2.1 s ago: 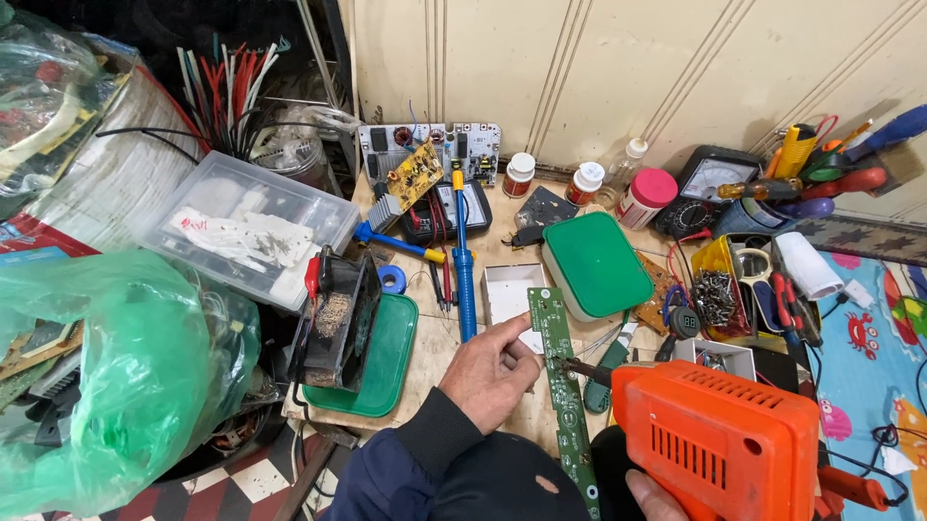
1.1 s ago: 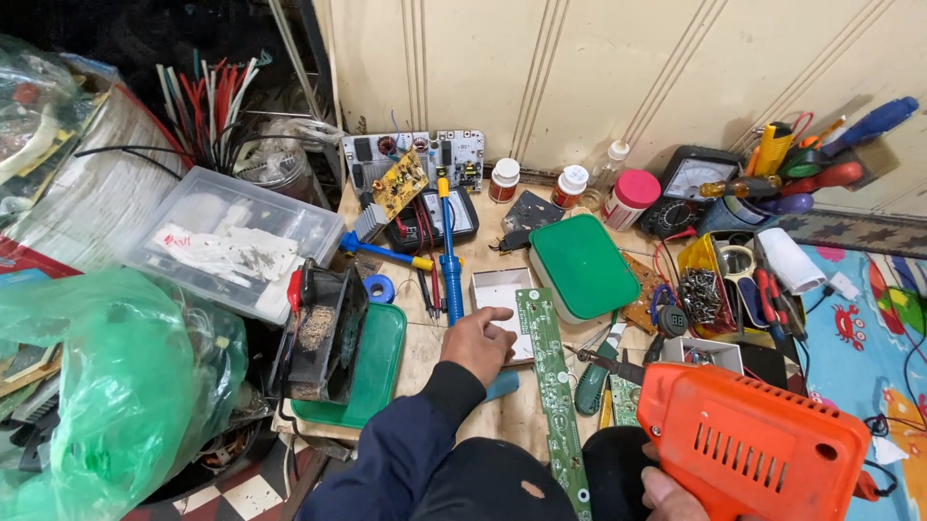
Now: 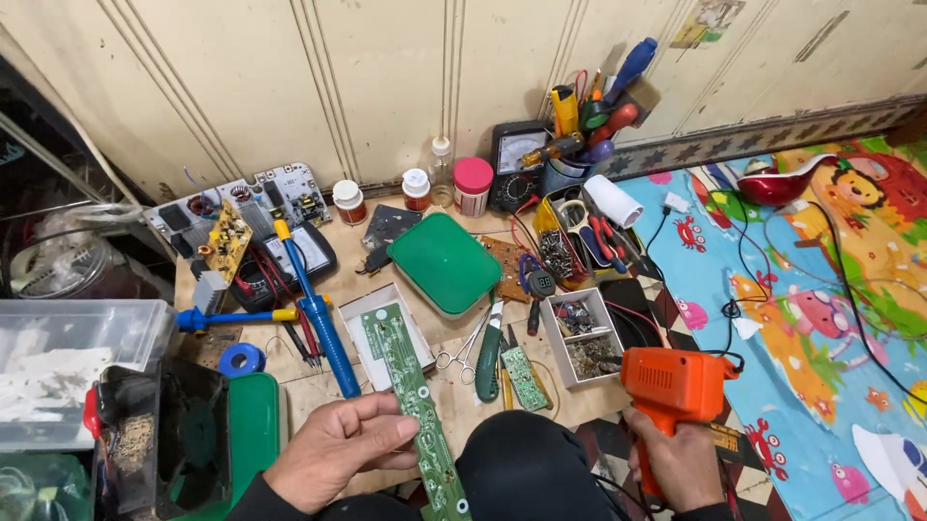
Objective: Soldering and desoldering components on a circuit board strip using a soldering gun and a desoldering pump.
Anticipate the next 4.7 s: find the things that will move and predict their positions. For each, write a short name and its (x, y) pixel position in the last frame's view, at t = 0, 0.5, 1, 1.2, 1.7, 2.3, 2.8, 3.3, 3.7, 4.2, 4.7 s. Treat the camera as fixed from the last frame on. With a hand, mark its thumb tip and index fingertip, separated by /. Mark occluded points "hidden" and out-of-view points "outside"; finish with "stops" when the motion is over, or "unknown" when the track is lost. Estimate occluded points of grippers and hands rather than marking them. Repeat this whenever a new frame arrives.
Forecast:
long green circuit board strip: (420, 415) (421, 412) (429, 409) (417, 407) (421, 403) (423, 401) (426, 402) (430, 405) (429, 402) (429, 398) (431, 393)
orange soldering gun: (674, 388) (642, 368) (662, 377) (679, 366) (604, 387) (574, 390) (565, 391) (566, 386) (603, 376) (609, 378) (600, 382)
left hand: (401, 427)/(410, 414) (405, 416)/(411, 411) (420, 424)/(421, 414) (411, 431)/(417, 424) (374, 390)/(396, 375) (382, 380)/(392, 358) (388, 381)/(397, 351) (388, 379)/(396, 344) (381, 354)/(389, 321) (382, 344)/(389, 312) (386, 343)/(391, 309)
right hand: (634, 413)/(634, 430) (613, 398)/(620, 437) (627, 407)/(628, 443) (634, 397)/(638, 392) (547, 446)/(548, 409) (536, 430)/(547, 390) (532, 442)/(551, 390) (527, 450)/(539, 409) (548, 433)/(541, 405) (554, 442)/(550, 408) (544, 447)/(543, 411)

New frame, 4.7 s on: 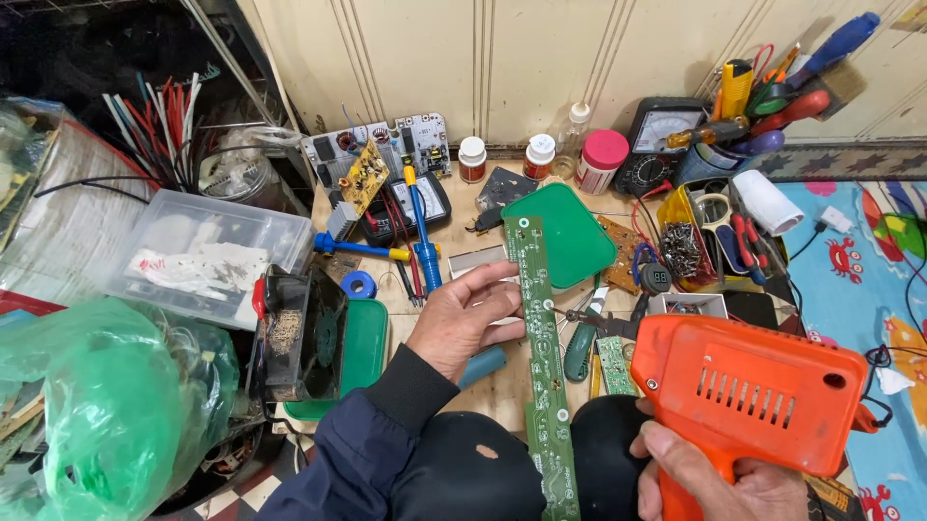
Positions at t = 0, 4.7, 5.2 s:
long green circuit board strip: (545, 359) (538, 344) (536, 342)
orange soldering gun: (742, 394) hidden (684, 366)

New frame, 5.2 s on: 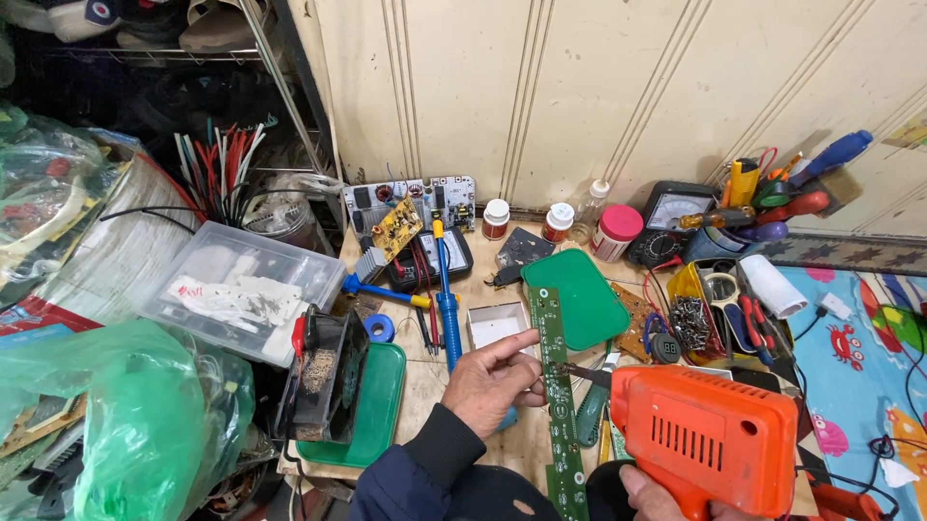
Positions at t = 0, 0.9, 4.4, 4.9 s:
left hand: (532, 371)/(536, 336) (530, 371)/(534, 334) (537, 383)/(546, 376) (537, 403)/(546, 391)

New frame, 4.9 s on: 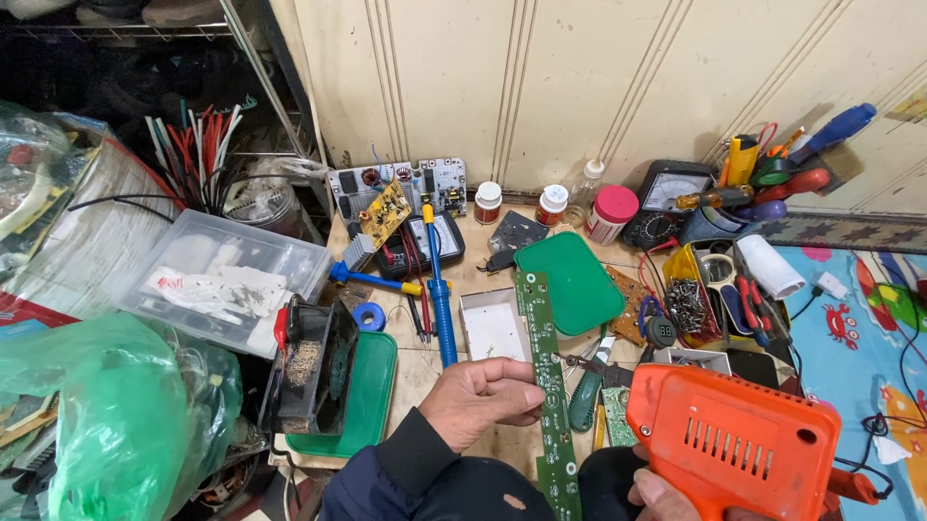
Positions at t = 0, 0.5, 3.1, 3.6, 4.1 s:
orange soldering gun: hidden (729, 440) hidden hidden outside
left hand: (529, 393)/(539, 380) (529, 394)/(541, 384) (527, 411)/(547, 399) (529, 411)/(550, 400) (513, 402)/(533, 402)

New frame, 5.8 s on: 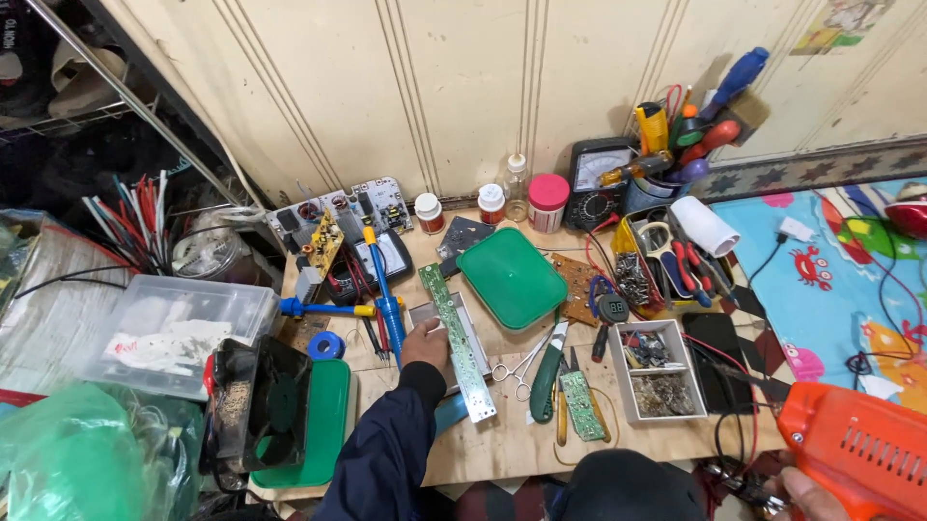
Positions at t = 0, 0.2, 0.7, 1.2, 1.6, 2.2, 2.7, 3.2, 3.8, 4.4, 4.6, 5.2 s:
orange soldering gun: (866, 452) outside (816, 292) (626, 279) (661, 257) (605, 327) (644, 324) (625, 320) (701, 307) (539, 360) (531, 354) (522, 353)
large blue desoldering pump with yellow cap: (387, 304) (387, 304) (386, 304) (385, 303) (470, 419) (529, 445) (559, 447) (560, 441) (310, 330) (299, 307) (309, 308) (317, 315)
left hand: (448, 332)/(441, 324) (431, 330)/(429, 313) (404, 348)/(383, 342) (400, 344)/(382, 344) (449, 443)/(430, 436) (504, 429)/(497, 435) (524, 440)/(521, 435) (525, 432)/(521, 431) (347, 342)/(342, 330) (321, 276)/(304, 266) (331, 280)/(322, 277) (343, 287)/(329, 288)
right hand: (849, 482)/(845, 458) (888, 466)/(863, 469) (759, 307)/(755, 299) (575, 312)/(575, 304) (615, 290)/(614, 280) (568, 369)/(563, 361) (594, 357)/(592, 341) (586, 360)/(581, 353) (641, 336)/(641, 333) (503, 386)/(511, 366) (499, 382)/(504, 383) (491, 381)/(495, 376)

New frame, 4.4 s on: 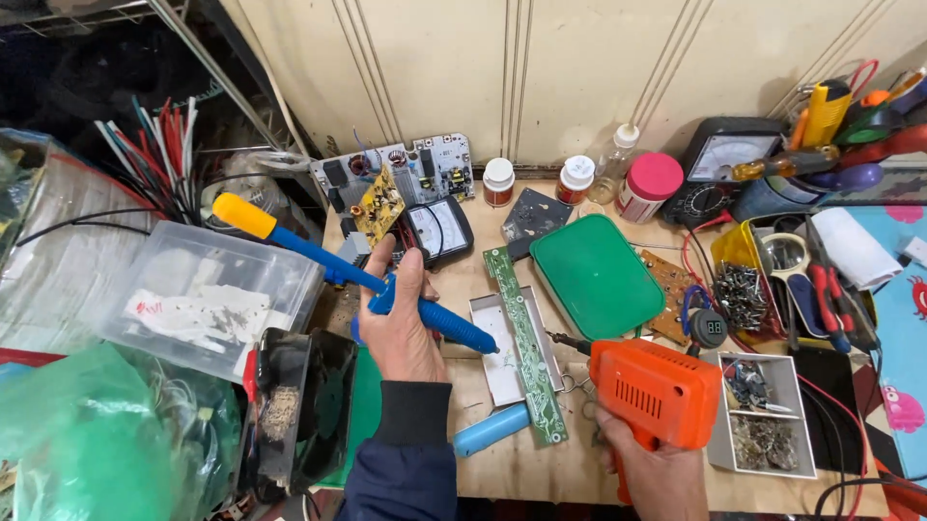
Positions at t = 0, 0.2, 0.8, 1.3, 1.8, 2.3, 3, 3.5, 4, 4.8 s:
orange soldering gun: (653, 391) (635, 376) (624, 373) (624, 375) (618, 374) (601, 368) (603, 369) (609, 377) stops
large blue desoldering pump with yellow cap: (380, 292) (388, 291) (395, 299) (397, 297) (412, 297) (424, 296) (434, 297) stops
left hand: (414, 260)/(386, 238) (419, 261)/(405, 253) (429, 269)/(408, 266) (432, 269)/(402, 266) (450, 272)/(424, 270) (463, 274)/(434, 270) (474, 277)/(454, 267) stops
right hand: (604, 414)/(612, 389) (591, 401)/(595, 402) (582, 399)/(584, 391) (580, 401)/(587, 384) (577, 400)/(582, 389) (559, 395)/(559, 347) (560, 397)/(564, 348) (571, 405)/(582, 383) stops

